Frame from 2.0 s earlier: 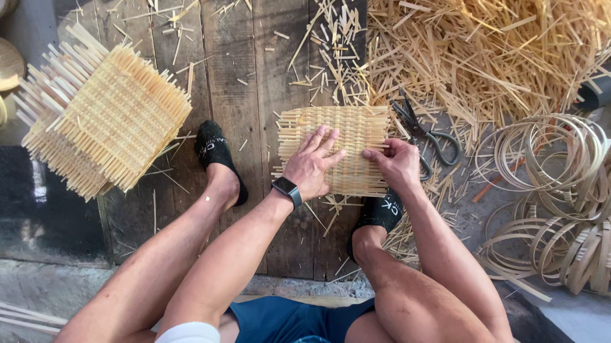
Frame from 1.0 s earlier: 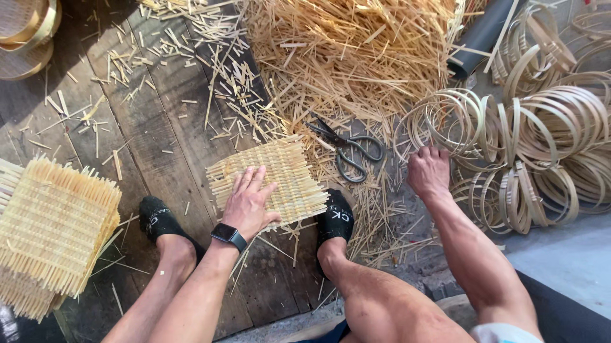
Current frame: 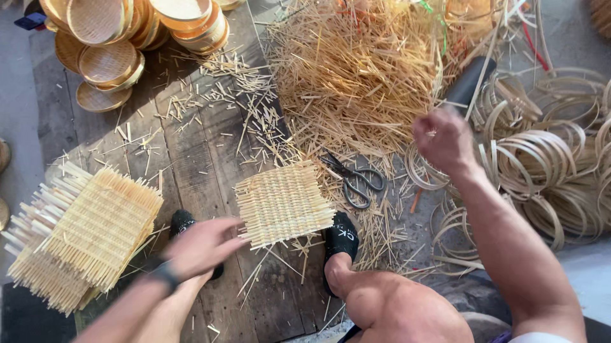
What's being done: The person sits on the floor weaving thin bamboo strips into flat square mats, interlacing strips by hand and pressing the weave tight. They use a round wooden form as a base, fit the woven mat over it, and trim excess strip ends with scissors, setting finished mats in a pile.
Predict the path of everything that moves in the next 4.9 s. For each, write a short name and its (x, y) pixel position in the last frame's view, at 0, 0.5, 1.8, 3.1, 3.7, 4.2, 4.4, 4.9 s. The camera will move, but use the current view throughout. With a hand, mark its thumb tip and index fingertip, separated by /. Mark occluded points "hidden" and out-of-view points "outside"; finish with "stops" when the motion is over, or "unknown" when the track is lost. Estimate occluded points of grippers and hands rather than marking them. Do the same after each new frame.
thin bamboo hoop: hidden (433, 156) (422, 210) (287, 217) (286, 246) (253, 182) (265, 195) (267, 201)
left hand: (242, 244)/(237, 236) (214, 252)/(204, 253) (209, 247)/(199, 248) (200, 165)/(218, 169) (219, 165)/(256, 206) (195, 171)/(217, 168) (204, 171)/(219, 179) (222, 177)/(227, 196)
right hand: (422, 124)/(425, 126) (415, 206)/(424, 181) (406, 236)/(409, 233) (288, 213)/(286, 183) (249, 218)/(248, 204) (291, 130)/(284, 139) (301, 145)/(292, 166) (299, 159)/(305, 178)

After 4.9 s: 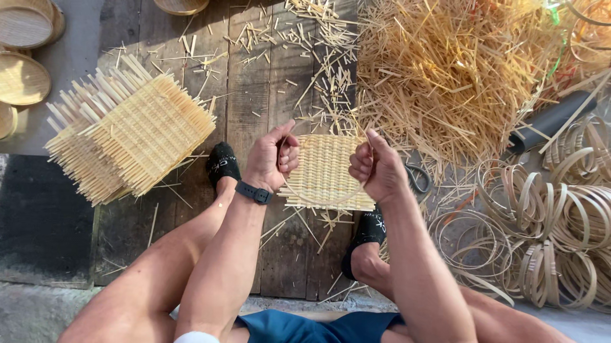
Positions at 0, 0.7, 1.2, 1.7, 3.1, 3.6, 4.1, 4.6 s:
square woven bamboo mat: (327, 172) (327, 172) (327, 172) (327, 172) (340, 164) (333, 173) (350, 157) (330, 164)
thin bamboo hoop: (325, 164) (331, 173) (329, 173) (329, 174) (336, 174) (332, 181) hidden hidden
large metal scissors: (414, 175) (414, 175) (414, 175) (414, 175) (414, 175) (414, 175) (414, 175) (393, 173)
left hand: (288, 124)/(287, 144) (300, 168)/(298, 167) (301, 169)/(297, 163) (301, 169)/(297, 162) (333, 146)/(333, 146) (330, 145)/(323, 156) (334, 172)/(338, 157) (343, 190)/(313, 148)
right hand: (373, 132)/(372, 154) (361, 168)/(365, 163) (359, 170)/(363, 164) (360, 170)/(364, 166) (323, 190)/(322, 164) (338, 150)/(338, 159) (451, 177)/(453, 181) (397, 198)/(412, 178)

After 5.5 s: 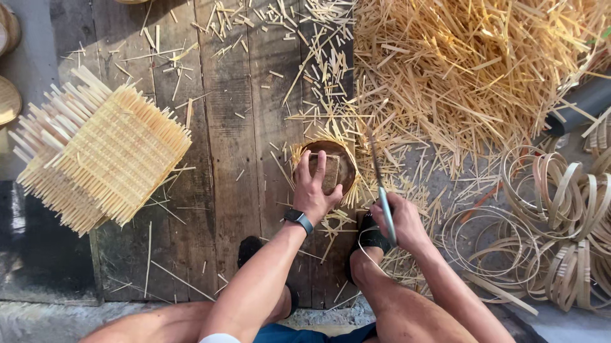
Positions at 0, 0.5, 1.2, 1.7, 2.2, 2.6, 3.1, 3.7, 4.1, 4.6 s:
square woven bamboo mat: (327, 166) (332, 172) (327, 173) (322, 170) (326, 175) (325, 178) hidden hidden hidden hidden
large metal scissors: (382, 192) (381, 181) (393, 168) (382, 171) (373, 167) (373, 167) (372, 169) (380, 171) (375, 168) (385, 171)
left hand: (339, 187)/(323, 150) (347, 191)/(332, 152) (331, 195)/(337, 158) (343, 182)/(323, 152) (341, 196)/(343, 164) (329, 200)/(345, 176) (336, 191)/(324, 154) (318, 195)/(335, 163) (319, 196)/(332, 162) (331, 196)/(329, 157)
right hand: (372, 207)/(380, 210) (382, 196)/(405, 180) (397, 176)/(414, 166) (388, 183)/(408, 167) (379, 180)/(398, 162) (378, 179)/(396, 160) (381, 184)/(395, 163) (390, 178)/(403, 169) (387, 171)/(395, 164) (398, 177)/(407, 170)

